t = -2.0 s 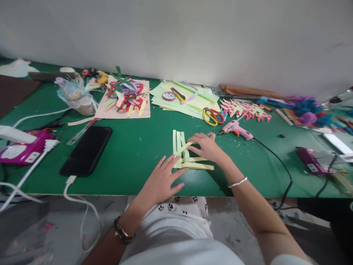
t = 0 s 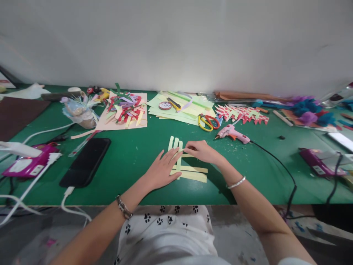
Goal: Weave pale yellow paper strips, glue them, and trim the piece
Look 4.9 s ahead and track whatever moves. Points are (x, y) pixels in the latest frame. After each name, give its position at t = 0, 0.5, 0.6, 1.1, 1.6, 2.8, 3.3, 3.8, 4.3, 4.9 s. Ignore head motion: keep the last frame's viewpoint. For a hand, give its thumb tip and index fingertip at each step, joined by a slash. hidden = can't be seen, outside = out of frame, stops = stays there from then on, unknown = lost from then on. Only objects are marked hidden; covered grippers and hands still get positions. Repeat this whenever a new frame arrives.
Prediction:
left hand: (180, 172)/(183, 154) (181, 172)/(179, 163) (181, 172)/(180, 158) (182, 171)/(183, 153) (181, 169)/(183, 153) (169, 178)/(173, 161) (169, 176)/(172, 163) (174, 182)/(171, 166) (173, 178)/(172, 164) (173, 177)/(174, 167)
right hand: (184, 150)/(188, 154) (189, 154)/(190, 157) (188, 153)/(190, 154) (186, 153)/(192, 163) (189, 158)/(192, 162) (187, 161)/(186, 158) (179, 178)/(176, 168) (179, 182)/(178, 164) (180, 183)/(177, 166) (182, 178)/(178, 168)

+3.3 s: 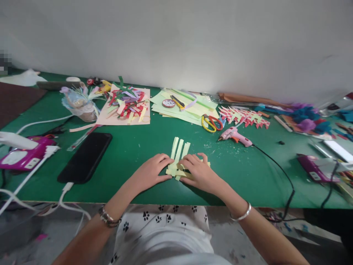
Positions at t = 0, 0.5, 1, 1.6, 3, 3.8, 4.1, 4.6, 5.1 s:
left hand: (172, 175)/(175, 163) (177, 181)/(174, 165) (176, 178)/(176, 164) (176, 177)/(177, 167) (170, 173)/(175, 161) (179, 176)/(186, 168) stops
right hand: (182, 178)/(180, 167) (182, 182)/(182, 163) (183, 183)/(181, 165) (185, 178)/(182, 168) (181, 158)/(176, 150) (178, 144)/(176, 139) (174, 146)/(175, 141) (178, 141)/(176, 141) (175, 147)/(179, 148)

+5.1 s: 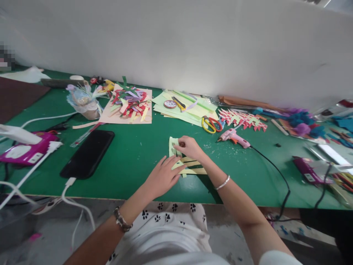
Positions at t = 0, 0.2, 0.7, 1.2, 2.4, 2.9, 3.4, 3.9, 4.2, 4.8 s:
left hand: (179, 174)/(186, 168) (179, 174)/(186, 167) (181, 178)/(184, 166) (182, 173)/(178, 162) (173, 177)/(175, 160) (174, 177)/(176, 163) (171, 176)/(173, 169) (172, 186)/(174, 175) (182, 202)/(179, 178) (182, 200)/(179, 176)
right hand: (175, 146)/(180, 147) (178, 142)/(180, 145) (177, 142)/(179, 142) (176, 142)/(178, 140) (182, 178)/(178, 162) (182, 178)/(177, 164) (179, 179)/(178, 170) (187, 173)/(186, 167) (188, 171)/(185, 166) (186, 175)/(188, 171)

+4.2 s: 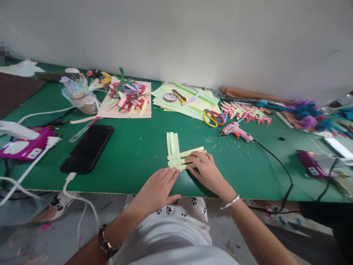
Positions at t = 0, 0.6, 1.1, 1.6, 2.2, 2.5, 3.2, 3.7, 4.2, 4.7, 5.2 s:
left hand: (182, 196)/(179, 172) (183, 194)/(180, 171) (182, 190)/(178, 169) (185, 194)/(179, 170) (184, 193)/(179, 170) (174, 173)/(175, 167) (172, 169)/(174, 167) (177, 175)/(179, 171) (184, 187)/(181, 174) (184, 186)/(181, 171) (185, 187)/(182, 170)
right hand: (189, 165)/(185, 161) (186, 169)/(188, 166) (187, 162)/(189, 170) (185, 163)/(187, 169) (187, 166)/(189, 170) (185, 167)/(189, 169) (188, 165)/(188, 169) (188, 166)/(188, 169) (190, 162)/(187, 158) (191, 159)/(186, 161) (184, 164)/(182, 159)

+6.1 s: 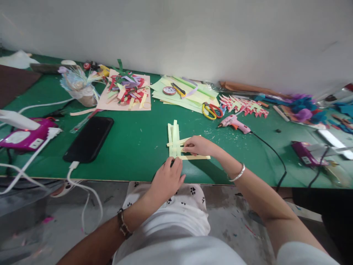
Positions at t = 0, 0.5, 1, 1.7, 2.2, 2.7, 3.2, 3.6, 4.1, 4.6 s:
right hand: (183, 150)/(189, 155) (182, 153)/(188, 156) (181, 152)/(185, 155) (181, 150)/(184, 154) (180, 153)/(182, 153) (180, 151)/(183, 153) (180, 152)/(183, 155) (182, 152)/(186, 154) (186, 143)/(182, 139) (184, 142)/(186, 145)

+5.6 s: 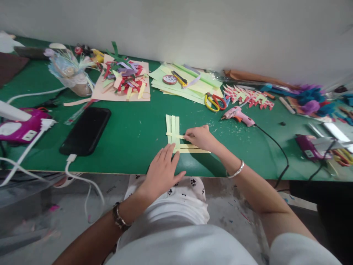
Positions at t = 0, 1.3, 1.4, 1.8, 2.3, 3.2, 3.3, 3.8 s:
right hand: (184, 136)/(188, 142) (185, 141)/(186, 144) (184, 141)/(187, 144) (183, 141)/(185, 144) (183, 142)/(185, 145) (192, 142)/(197, 146) (194, 142)/(199, 146) (206, 141)/(211, 146)

